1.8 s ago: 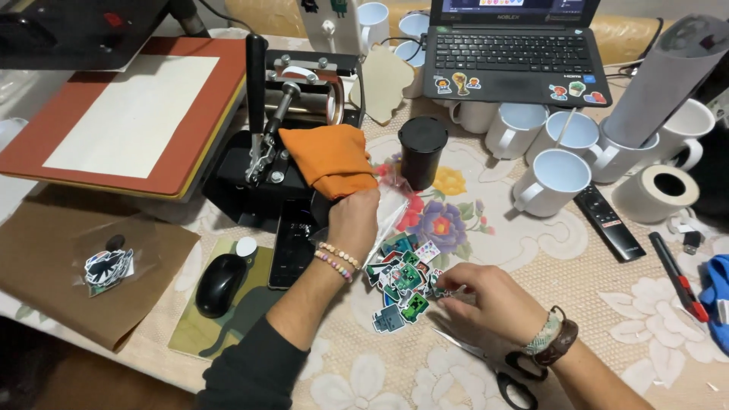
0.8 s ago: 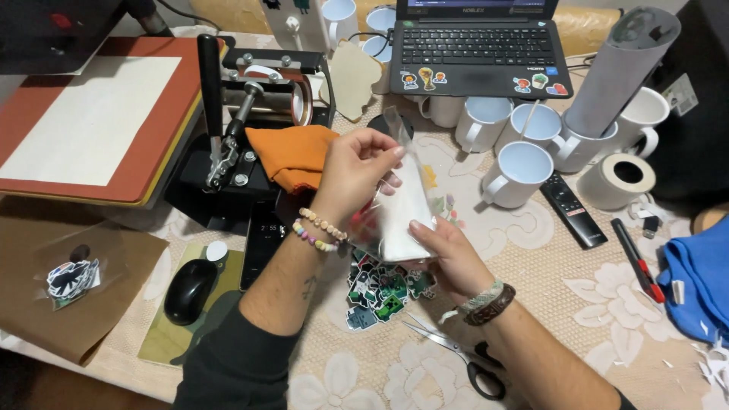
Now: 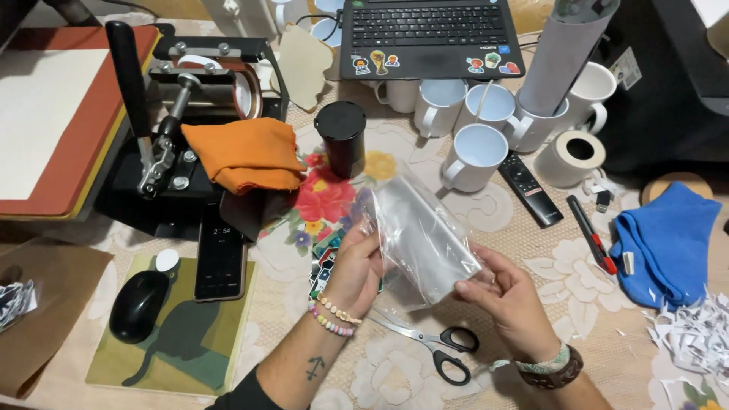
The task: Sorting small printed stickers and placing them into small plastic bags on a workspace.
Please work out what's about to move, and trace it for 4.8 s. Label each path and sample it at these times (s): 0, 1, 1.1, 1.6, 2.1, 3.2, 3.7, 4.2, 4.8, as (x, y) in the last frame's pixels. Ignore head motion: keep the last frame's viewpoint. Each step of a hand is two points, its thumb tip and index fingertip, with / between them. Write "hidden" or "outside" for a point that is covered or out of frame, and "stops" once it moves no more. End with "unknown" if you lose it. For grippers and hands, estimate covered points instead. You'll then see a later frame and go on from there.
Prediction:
pack of clear plastic bags: (419, 239) (427, 267) (426, 268) (418, 266) (455, 267) (420, 251) (338, 244) (323, 232) (297, 202)
left hand: (389, 231)/(388, 210) (404, 291)/(407, 257) (399, 272)/(407, 256) (402, 283)/(407, 253) (442, 275)/(448, 269) (408, 256)/(400, 234) (319, 245)/(310, 218) (319, 233)/(304, 197) (292, 205)/(274, 174)
right hand: (459, 290)/(466, 243) (498, 279)/(466, 252) (489, 281)/(459, 258) (462, 261)/(438, 254) (497, 245)/(494, 248) unknown

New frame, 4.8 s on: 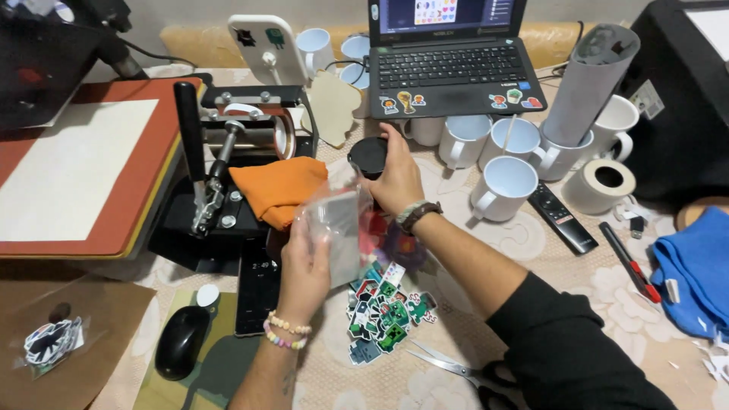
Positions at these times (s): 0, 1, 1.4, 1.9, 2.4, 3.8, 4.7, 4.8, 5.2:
pack of clear plastic bags: (336, 236) (358, 195) stops
single clear plastic bag: hidden (507, 287) (523, 291) (523, 295) (532, 313) (485, 283) (484, 290) (483, 284) hidden
black lidded tumbler: (369, 165) (409, 154) stops
left hand: (332, 239)/(314, 210) (461, 300)/(466, 269) (506, 302)/(511, 277) (506, 299)/(486, 306) (508, 341)/(512, 257) (439, 241)/(439, 240) (441, 246)/(441, 256) (441, 246)/(440, 249) (589, 318)/(598, 313)
right hand: (364, 180)/(385, 123) (535, 324)/(539, 276) (530, 301)/(543, 290) (550, 303)/(535, 273) (540, 289)/(537, 280) (555, 274)/(546, 272) (551, 282)/(536, 283) (553, 281)/(536, 274) (551, 320)/(557, 314)

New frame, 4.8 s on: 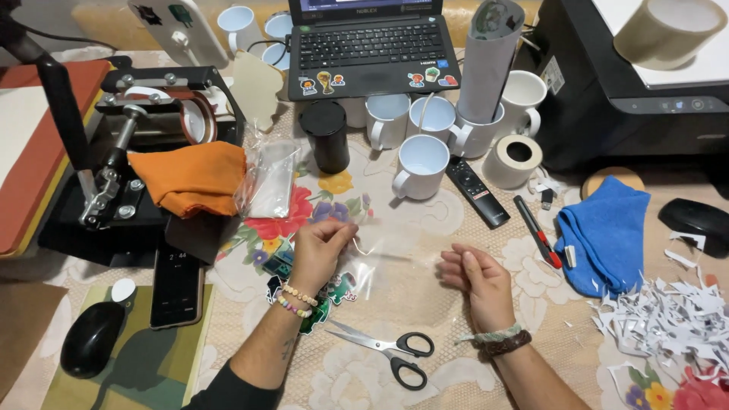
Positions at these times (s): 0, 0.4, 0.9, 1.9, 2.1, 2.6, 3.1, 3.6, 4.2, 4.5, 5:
single clear plastic bag: (396, 264) hidden hidden (403, 349) (396, 348) (395, 354) (388, 308) (354, 272) (259, 184) (239, 183) (239, 184)
bunch of printed stickers: (280, 268) (280, 268) (280, 268) (280, 268) (280, 268) (280, 268) (280, 268) (280, 268) (304, 295) (298, 288) (301, 295)
left hand: (355, 229)/(355, 232) (449, 290)/(460, 284) (422, 304)/(435, 270) (413, 300)/(392, 298) (400, 299)/(397, 290) (388, 297)/(389, 298) (386, 308)/(375, 288) (329, 256)/(352, 239) (203, 197)/(207, 152) (176, 195)/(179, 149) (171, 198)/(174, 148)
right hand: (465, 258)/(451, 252) (443, 294)/(447, 288) (434, 297)/(432, 285) (411, 313)/(421, 308) (404, 321)/(414, 307) (404, 324)/(413, 310) (404, 289)/(414, 286) (379, 272)/(361, 262) (289, 280)/(286, 236) (280, 276)/(280, 243) (309, 305)/(269, 259)

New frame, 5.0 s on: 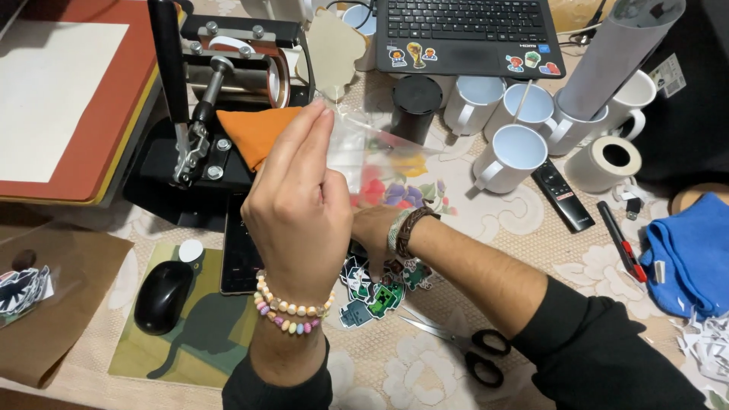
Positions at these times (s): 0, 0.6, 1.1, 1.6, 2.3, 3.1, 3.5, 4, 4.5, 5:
single clear plastic bag: (382, 159) (370, 160) (379, 161) (451, 215) (430, 214) (421, 209) (423, 218) (421, 225) stops
bunch of printed stickers: (370, 276) (372, 281) (393, 279) (516, 287) (491, 275) (473, 278) (477, 270) (479, 273) (464, 270) (458, 253)
left hand: (309, 166)/(327, 112) (302, 163)/(321, 110) (309, 160)/(325, 111) (412, 203)/(438, 174) (429, 257)/(453, 250) (404, 266)/(441, 222) (409, 268)/(458, 237) (416, 280)/(466, 248) (428, 273)/(465, 242) (419, 286)/(462, 245)
right hand: (378, 286)/(333, 234) (394, 295)/(348, 266) (404, 293)/(374, 283) (500, 286)/(497, 285) (474, 272)/(460, 252) (461, 285)/(436, 258) (459, 263)/(461, 272) (463, 257)/(473, 265) (451, 256)/(444, 251) (454, 248)/(455, 241)

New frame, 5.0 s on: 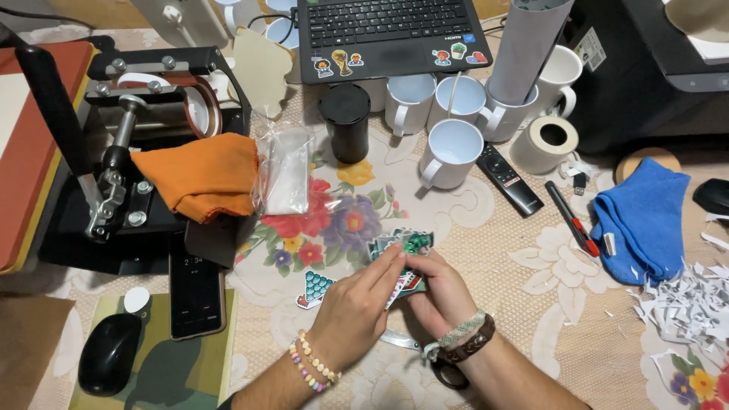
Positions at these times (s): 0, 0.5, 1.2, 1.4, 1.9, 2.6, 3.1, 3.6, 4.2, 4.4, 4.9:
single clear plastic bag: (359, 239) (360, 245) (351, 249) (344, 255) (355, 249) (366, 257) (375, 258) (382, 266) (377, 275) (377, 278) (386, 283)
bunch of printed stickers: (404, 262) (395, 246) (374, 233) (373, 243) (374, 230) (378, 236) (381, 258) (383, 261) (377, 267) (379, 273) (380, 282)
left hand: (370, 302)/(404, 254) (384, 293)/(408, 258) (388, 291)/(410, 259) (394, 303)/(419, 267) (393, 286)/(413, 248) (416, 329)/(447, 287) (431, 224)/(434, 215) (450, 234)/(450, 232) (463, 255)/(457, 254) (467, 258)/(461, 257) (477, 255)/(471, 252)
right hand: (404, 255)/(405, 248) (404, 247)/(406, 249) (379, 231)/(388, 237) (376, 222)/(358, 231) (382, 218)/(383, 232) (391, 208)/(370, 215) (389, 227)/(376, 231) (369, 228)/(365, 235) (406, 256)/(402, 259) (365, 261)/(365, 263) (338, 279)/(348, 270)

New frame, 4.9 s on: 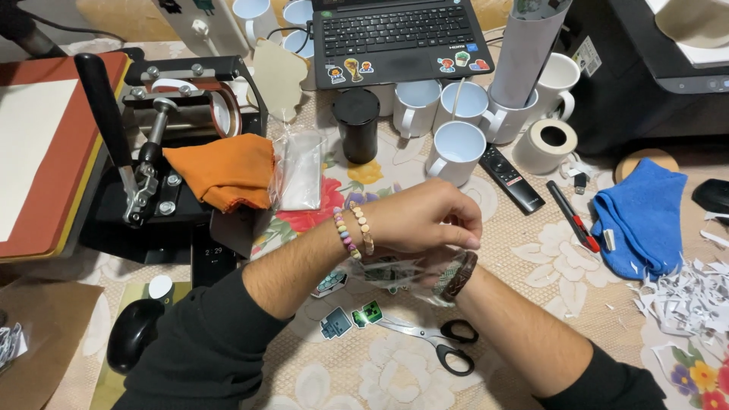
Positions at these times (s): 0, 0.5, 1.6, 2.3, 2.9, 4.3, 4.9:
single clear plastic bag: (393, 271) (372, 216) (361, 200) (378, 208) (379, 212) (367, 226) (365, 229)
bunch of printed stickers: (387, 273) (372, 231) (365, 223) (388, 233) (385, 237) (354, 248) (359, 248)
green printed sticker: hidden (395, 281) (395, 281) (395, 281) (395, 281) (460, 209) (378, 201)
left hand: (480, 244)/(474, 243) (377, 158)/(375, 154) (342, 249)/(334, 179) (362, 244)/(355, 238) (361, 242)/(354, 217) (335, 241)/(332, 227) (337, 242)/(327, 239)
right hand: (349, 268)/(357, 263) (403, 221)/(372, 204) (398, 204)/(382, 191) (413, 231)/(419, 193) (428, 220)/(420, 211) (457, 225)/(461, 207) (391, 206)/(397, 203)

